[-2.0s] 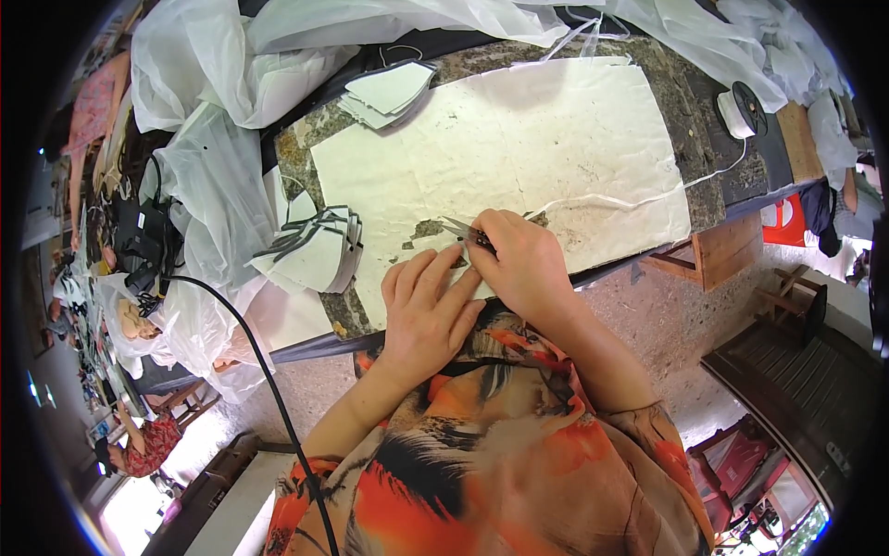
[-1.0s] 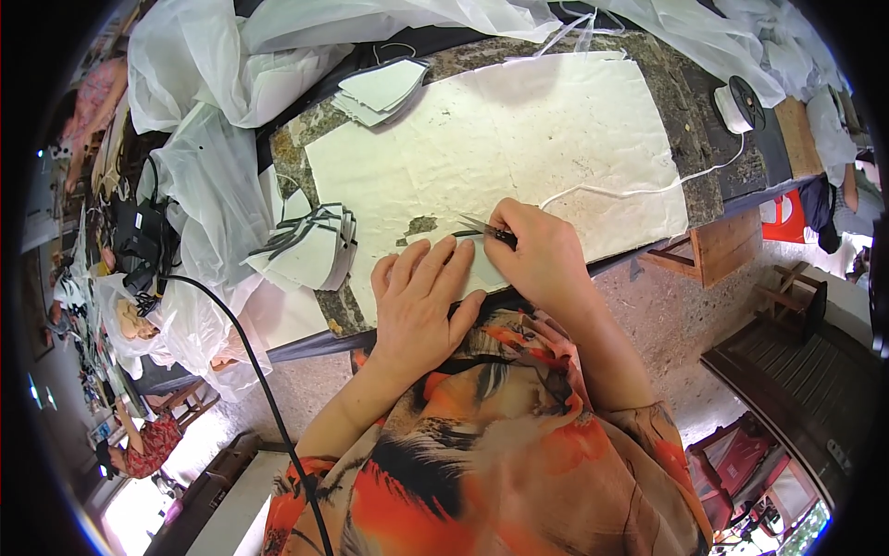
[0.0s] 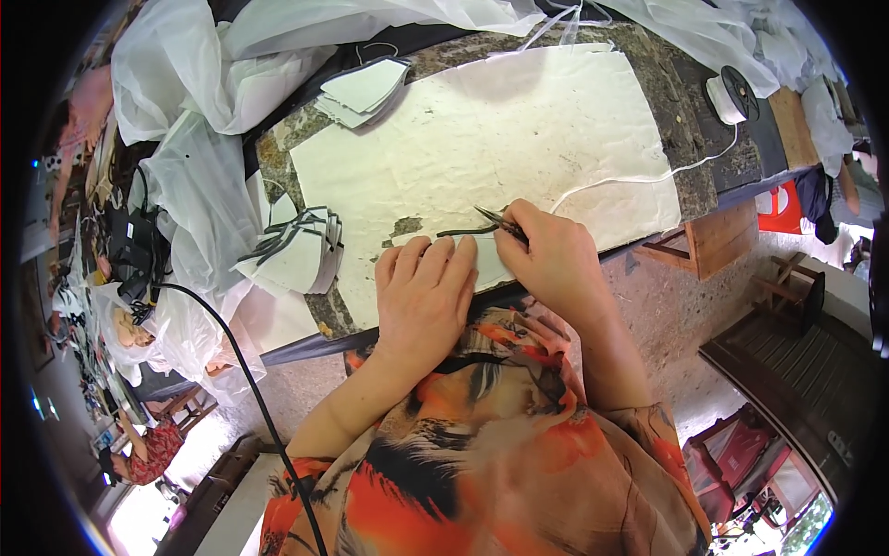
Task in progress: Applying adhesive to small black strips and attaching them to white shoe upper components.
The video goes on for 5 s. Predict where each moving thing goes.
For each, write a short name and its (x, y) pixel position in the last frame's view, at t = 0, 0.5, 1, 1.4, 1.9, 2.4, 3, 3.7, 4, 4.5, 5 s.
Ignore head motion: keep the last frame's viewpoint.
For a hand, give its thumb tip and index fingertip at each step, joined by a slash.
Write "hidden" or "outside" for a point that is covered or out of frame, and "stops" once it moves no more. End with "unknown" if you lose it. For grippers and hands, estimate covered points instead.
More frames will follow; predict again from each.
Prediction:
small black thread snips: (503, 224) (512, 220) (516, 215) (514, 213) (516, 223) (510, 233) (513, 229) (491, 237) (487, 229) (486, 229) (498, 234)
white shoe piece with black edge: (482, 261) (486, 260) (490, 259) (486, 256) (479, 264) (476, 277) (449, 282) (452, 272) (452, 265) (460, 274) (461, 276)
thin white tape strand: (629, 179) (634, 181) (636, 182) (641, 180) (642, 178) (641, 170) (638, 165) (634, 168) (634, 168) (631, 158) (627, 160)
left hand: (469, 275)/(470, 239) (462, 280)/(482, 240) (462, 280)/(489, 237) (463, 272)/(464, 226) (478, 272)/(469, 231) (477, 269)/(468, 265) (449, 262)/(452, 263) (452, 256)/(457, 244) (446, 246)/(447, 232) (460, 250)/(470, 239) (464, 254)/(473, 243)
right hand: (505, 231)/(514, 230) (514, 227)/(523, 228) (514, 220)/(528, 223) (511, 221)/(524, 220) (509, 241)/(515, 234) (502, 249)/(510, 244) (516, 259)/(500, 244) (491, 253)/(499, 233) (485, 247)/(496, 221) (478, 247)/(485, 226) (478, 250)/(482, 232)

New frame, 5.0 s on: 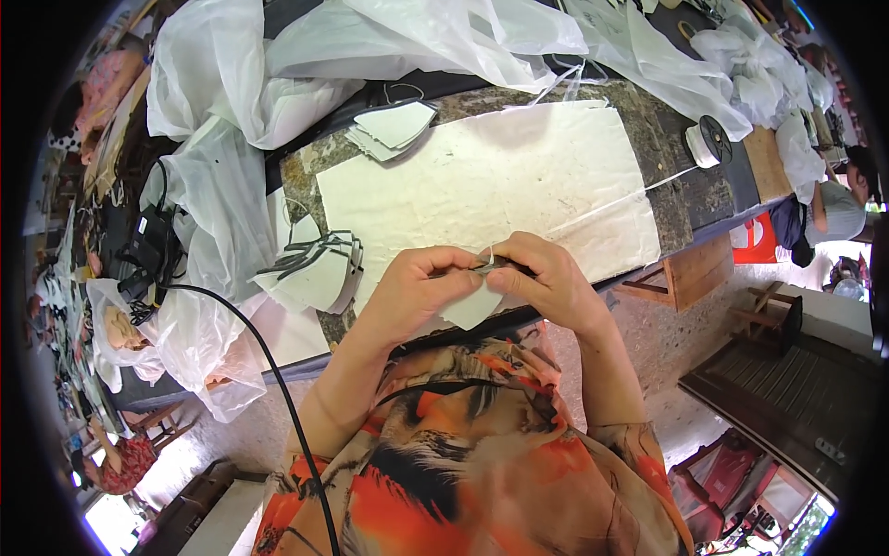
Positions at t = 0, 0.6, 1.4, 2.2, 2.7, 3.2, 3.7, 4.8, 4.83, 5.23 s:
small black thread snips: (506, 264) (513, 258) (357, 244) (451, 117) (495, 177) (497, 224) (495, 238) (544, 276) (545, 276) (525, 315)
white shoe piece with black edge: (469, 302) (475, 305) (310, 282) (305, 276) stops
stack of white shoe pieces: (392, 129) (392, 129) (392, 129) (414, 130) (448, 206) (453, 213) (460, 221) (448, 207) stops
white shoe piece with black edge: hidden hidden hidden hidden hidden hidden (456, 236) (491, 286) stops
thin white tape strand: (617, 202) (621, 201) (581, 161) stops
left hand: (476, 281)/(482, 272) (478, 289)/(471, 284) (323, 294)/(281, 255) (421, 142)/(378, 107) (447, 235)/(423, 180) (450, 245)/(432, 191) (453, 258)/(442, 205) (449, 268)/(462, 245) (445, 267)/(458, 242) (502, 323)/(501, 320)
right hand: (489, 277)/(490, 262) (489, 270)/(496, 264) (349, 250)/(351, 236) (428, 129)/(443, 117) (470, 197)/(478, 183) (486, 234)/(484, 181) (479, 238)/(492, 222) (526, 282)/(533, 267) (527, 283)/(533, 269) (509, 326)/(507, 316)

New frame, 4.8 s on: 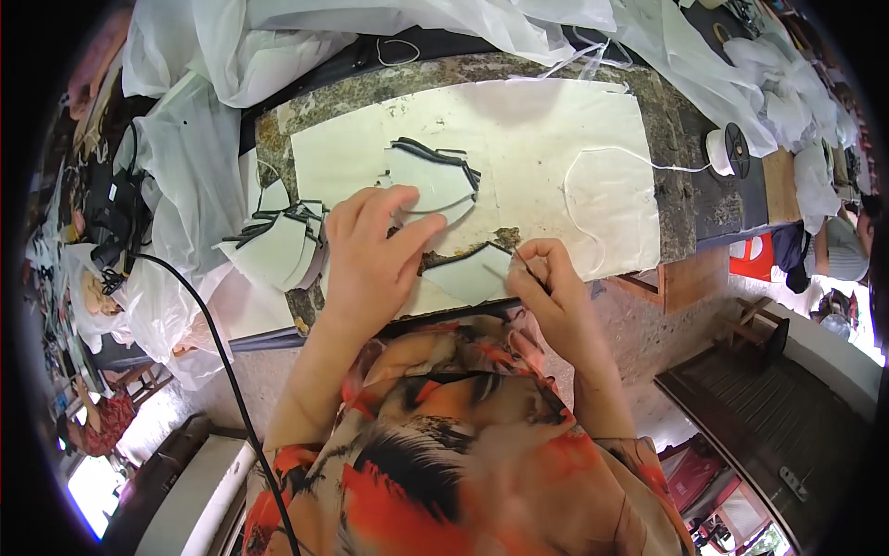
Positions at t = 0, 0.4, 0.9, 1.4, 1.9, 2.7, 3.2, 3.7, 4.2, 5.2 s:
small black thread snips: (531, 270) (503, 312) (541, 285) (458, 268) (455, 268) (486, 262) (517, 258) (511, 252) (524, 263) (462, 274)
white shoe piece with black edge: (471, 275) (473, 271) (469, 277) (450, 289) (444, 291) (461, 289) (475, 284) (481, 283) (472, 288) (425, 311)
thin white tape strand: (589, 149) (589, 149) (589, 149) (580, 150) (580, 148) (582, 150) (583, 145) (584, 141) (584, 143) (603, 197)
left hand: (422, 249)/(438, 224) (476, 320)/(477, 314) (446, 326)/(453, 290) (429, 330)/(446, 298) (428, 324)/(444, 295) (451, 318)/(447, 273) (448, 305)/(463, 273) (449, 302)/(472, 265) (447, 304)/(459, 265) (437, 288)/(446, 276)
right hand: (511, 275)/(519, 260) (485, 322)/(483, 310) (495, 293)/(498, 291) (445, 273)/(460, 262) (450, 273)/(461, 264) (478, 266)/(489, 255) (505, 259)/(519, 256) (503, 256)/(518, 248) (500, 266)/(509, 257) (465, 289)/(465, 268)

